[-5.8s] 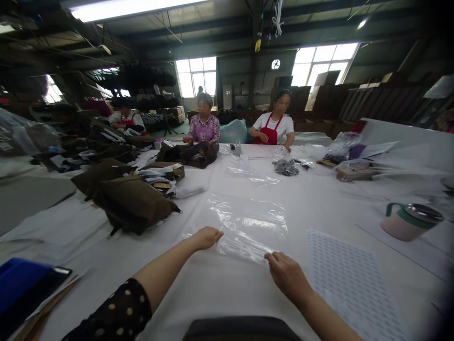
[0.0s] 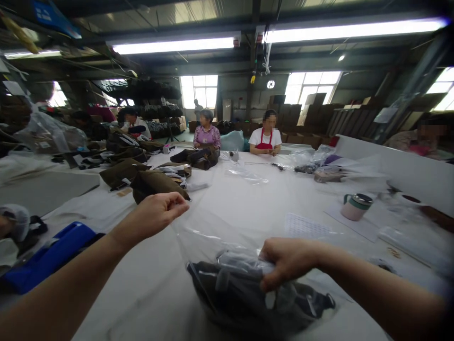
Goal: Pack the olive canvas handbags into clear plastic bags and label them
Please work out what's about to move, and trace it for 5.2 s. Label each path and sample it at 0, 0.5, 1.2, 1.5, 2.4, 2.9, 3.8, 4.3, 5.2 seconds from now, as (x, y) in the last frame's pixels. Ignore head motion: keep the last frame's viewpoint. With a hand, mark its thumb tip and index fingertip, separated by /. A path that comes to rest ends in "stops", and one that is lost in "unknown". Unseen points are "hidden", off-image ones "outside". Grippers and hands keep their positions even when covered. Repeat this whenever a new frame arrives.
olive canvas handbag: (255, 298) (251, 289) (250, 247) (241, 210) (244, 270) (246, 248) stops
clear plastic bag: (248, 279) (255, 268) (251, 233) (245, 219) (245, 290) (252, 261) stops
small white label sheet: (331, 280) (331, 280) (331, 280) (331, 280) (331, 280) (322, 273) (331, 297) stops
left hand: (190, 209)/(185, 210) (159, 194)/(163, 188) (192, 182)/(192, 187) (189, 215)/(187, 219) (221, 278)/(235, 278) (301, 250)/(295, 250) (334, 281)/(335, 279) (346, 277)/(342, 273) (333, 272)/(333, 273)

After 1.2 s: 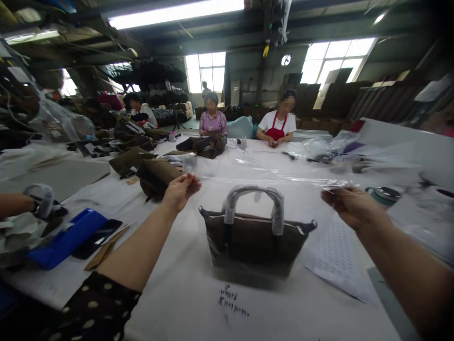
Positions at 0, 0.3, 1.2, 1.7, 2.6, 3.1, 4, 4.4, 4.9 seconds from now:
olive canvas handbag: (255, 242) (246, 202) (248, 263) (251, 241) stops
clear plastic bag: (257, 227) (250, 212) (249, 282) (257, 254) stops
small white label sheet: (340, 279) (340, 279) (340, 279) (332, 270) (340, 295) (340, 293) (338, 293) (335, 292) (335, 290)
left hand: (192, 173)/(192, 178) (189, 208)/(188, 212) (224, 273)/(238, 274) (310, 244)/(303, 244) (345, 278)/(346, 276) (360, 276)/(355, 271) (345, 270)/(345, 270) (342, 268)/(344, 269) (341, 261)/(339, 261)
right hand: (330, 185)/(339, 188) (323, 229)/(322, 233) (371, 321)/(364, 313) (341, 290)/(339, 277) (363, 299)/(360, 296) (362, 279)/(359, 279) (354, 278)/(358, 280) (353, 278)/(356, 281) (359, 278)/(360, 280)

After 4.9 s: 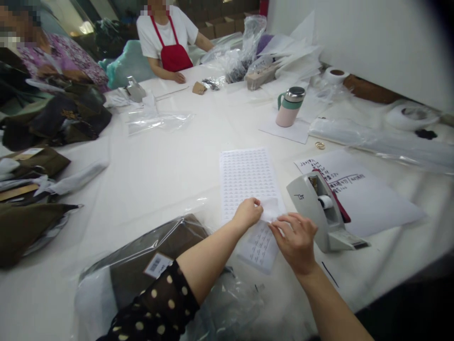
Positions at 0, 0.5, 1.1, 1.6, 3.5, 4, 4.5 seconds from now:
olive canvas handbag: (145, 270) (145, 270) (143, 308) (161, 296) hidden hidden outside
clear plastic bag: (163, 279) (163, 279) (161, 299) (169, 296) hidden hidden (136, 290)
small white label sheet: (261, 242) (249, 275) stops
small white sticker label: (270, 224) (227, 245) (106, 270) (18, 339) hidden hidden hidden
left hand: (262, 207)/(262, 205) outside outside/(88, 312) outside/(96, 314) unknown
right hand: (275, 225)/(276, 227) (228, 249)/(234, 244) (101, 269)/(120, 269) (12, 338)/(39, 328) unknown

